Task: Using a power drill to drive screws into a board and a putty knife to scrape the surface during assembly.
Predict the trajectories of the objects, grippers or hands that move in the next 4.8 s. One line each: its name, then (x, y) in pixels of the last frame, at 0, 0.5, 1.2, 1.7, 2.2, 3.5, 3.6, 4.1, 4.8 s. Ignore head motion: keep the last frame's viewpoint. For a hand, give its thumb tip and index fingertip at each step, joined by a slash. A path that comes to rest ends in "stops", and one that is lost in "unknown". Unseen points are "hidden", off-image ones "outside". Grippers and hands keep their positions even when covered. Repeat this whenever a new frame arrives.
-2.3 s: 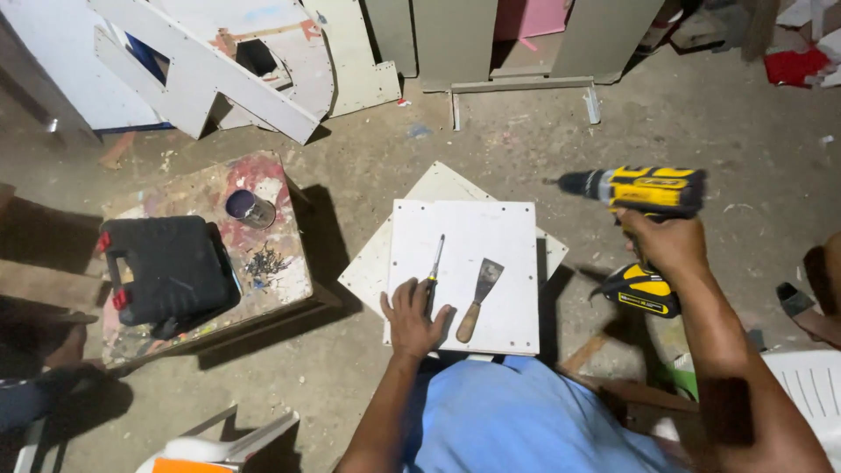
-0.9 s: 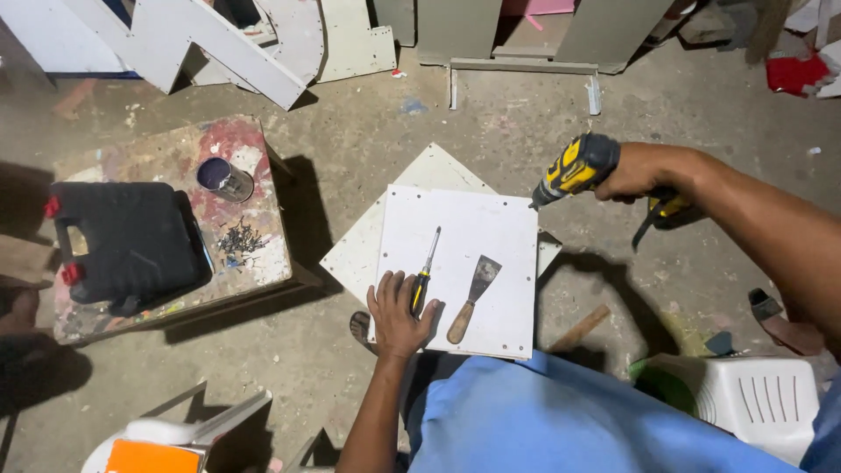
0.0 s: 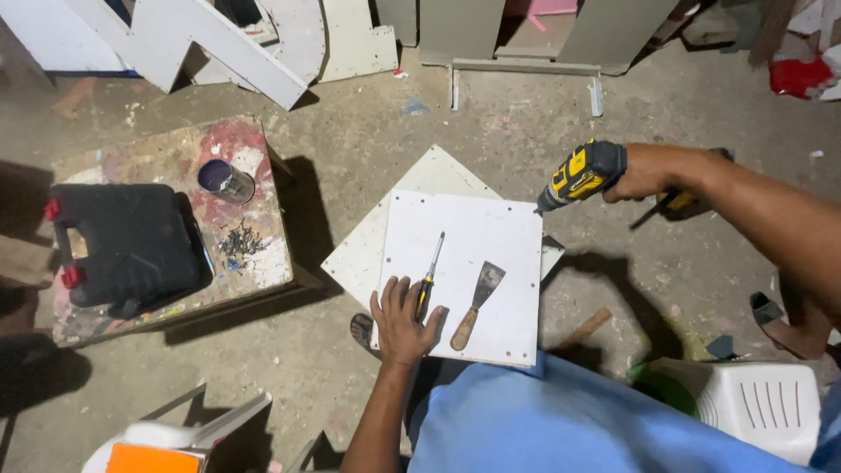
yellow and black cordless drill: (602, 176) (607, 172) (608, 172) (594, 181) (615, 188) (668, 184) (662, 182) (586, 183) (575, 188)
left hand: (440, 306)/(419, 282) (442, 304)/(420, 282) (443, 304)/(419, 280) (425, 291)/(405, 270) (505, 234)/(499, 216) (534, 205)/(528, 206) (540, 194)/(528, 207) (492, 262)/(488, 262) (492, 264)/(485, 264)
right hand: (610, 200)/(603, 191) (607, 203)/(614, 204) (605, 206)/(606, 200) (589, 205)/(593, 204) (611, 214)/(615, 219) (659, 216)/(661, 216) (655, 216)/(656, 216) (580, 216)/(584, 218) (575, 214)/(584, 214)

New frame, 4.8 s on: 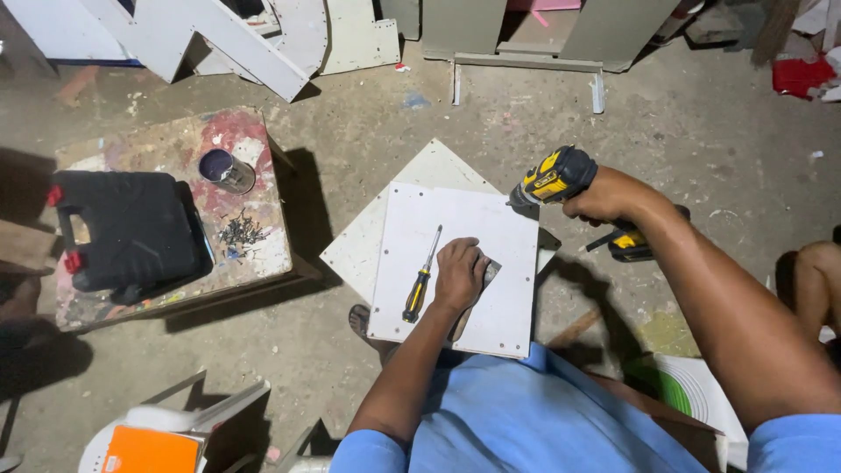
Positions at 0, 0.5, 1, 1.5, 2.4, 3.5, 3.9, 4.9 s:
yellow and black cordless drill: (568, 184) (557, 164) (564, 168) (567, 164) (573, 164) (611, 190) (662, 222) (534, 255)
left hand: (486, 258)/(480, 258) (486, 256)/(479, 258) (485, 256)/(479, 257) (485, 255)/(479, 256) (485, 256)/(478, 257) (488, 213)/(491, 211) (511, 209)/(503, 209) (419, 257)/(417, 242)
right hand: (568, 209)/(576, 210) (559, 188)/(570, 192) (566, 196)/(572, 199) (568, 196)/(571, 195) (571, 200)/(575, 198) (602, 218)/(599, 209) (654, 253)/(662, 255) (535, 282)/(534, 263)

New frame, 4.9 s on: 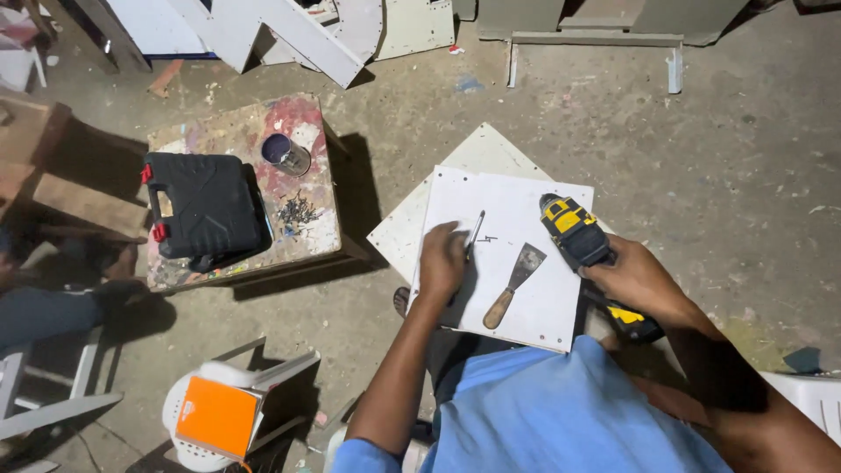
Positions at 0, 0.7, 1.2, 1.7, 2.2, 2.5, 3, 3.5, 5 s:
yellow and black cordless drill: (583, 244) (415, 280) (431, 297) (517, 298) (512, 299) (500, 294) (494, 289) stops
putty knife with wooden handle: (514, 285) (514, 285) (524, 278) (670, 252) (637, 239) (623, 226) (605, 225) (612, 213) (589, 228)
left hand: (460, 242)/(459, 226) (401, 276)/(384, 261) (405, 287)/(384, 276) (493, 287)/(479, 286) (511, 316)/(483, 289) (485, 302)/(467, 278) (430, 252)/(418, 247) stops
right hand: (581, 272)/(581, 252) (436, 323)/(431, 285) (503, 312)/(512, 304) (664, 258)/(699, 211) (617, 209)/(633, 205) (604, 197)/(620, 196) (590, 205)/(593, 217) (587, 200)/(592, 216) (581, 206)/(579, 211)

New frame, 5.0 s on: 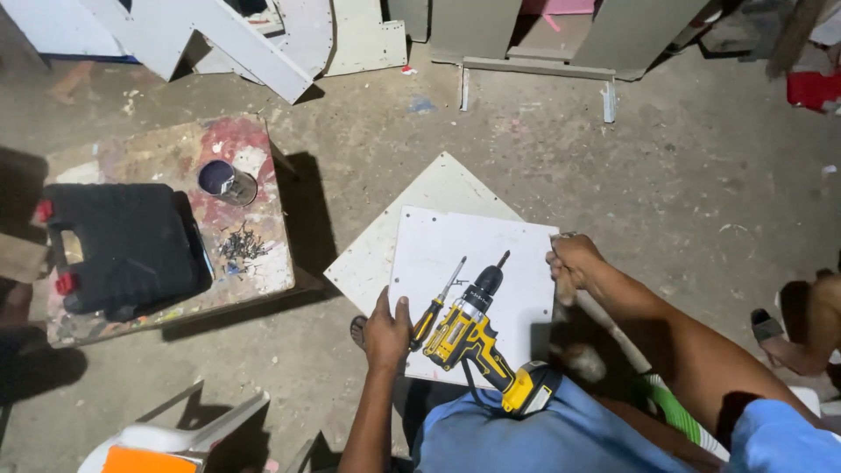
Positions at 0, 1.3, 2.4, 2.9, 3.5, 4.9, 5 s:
putty knife with wooden handle: (564, 272) (557, 270) (559, 263) (555, 232) (567, 253) (544, 243) (542, 236)
right hand: (550, 244)/(547, 249) (552, 233)/(549, 242) (549, 239)/(546, 243) (562, 234)/(559, 229) (559, 227)/(555, 236) (556, 249)/(557, 246) (551, 249)/(555, 249)

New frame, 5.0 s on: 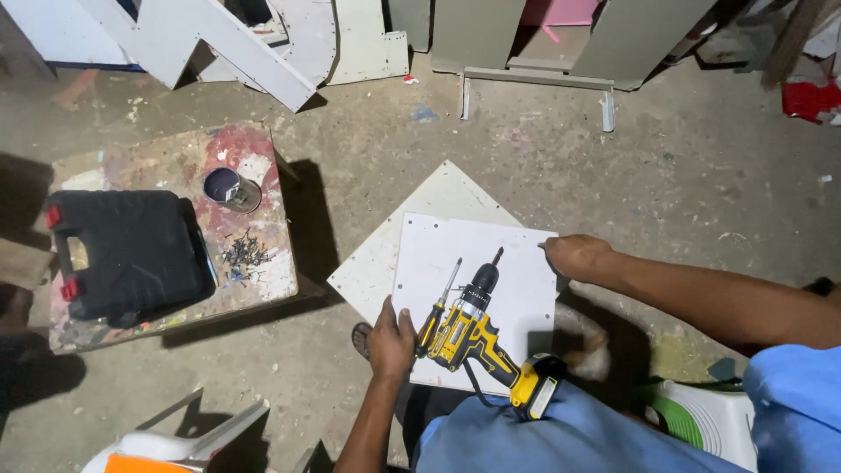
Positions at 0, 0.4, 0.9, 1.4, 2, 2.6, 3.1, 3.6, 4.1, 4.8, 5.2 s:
putty knife with wooden handle: (548, 246) (588, 267) (563, 241) (563, 268) (558, 271) (559, 262) (538, 240) (535, 240) (543, 243) (529, 236) (531, 235)
right hand: (557, 259)/(560, 259) (556, 246)/(556, 259) (567, 241)/(566, 237) (537, 241)/(548, 236) (537, 245)/(537, 252) (536, 248)/(539, 238) (547, 238)/(549, 244) (541, 249)/(541, 242) (540, 241)/(547, 244) (527, 240)/(538, 249) (530, 241)/(545, 239)

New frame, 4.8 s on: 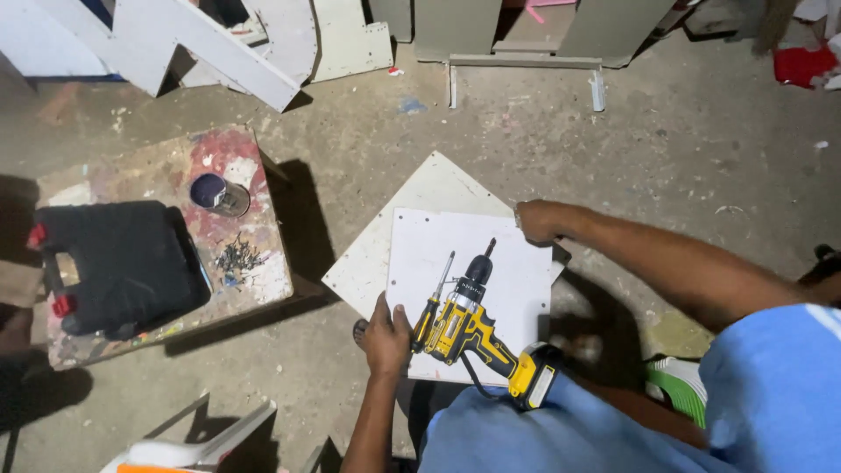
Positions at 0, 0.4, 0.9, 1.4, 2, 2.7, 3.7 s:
putty knife with wooden handle: (522, 221) (523, 220) (534, 231) (535, 249) (535, 229) (566, 222) (559, 247)
right hand: (520, 225)/(531, 233) (523, 225)/(537, 222) (532, 228)/(537, 232) (520, 222)/(520, 229) (544, 235)/(549, 235) (549, 227)/(534, 222) (528, 232)/(528, 242)

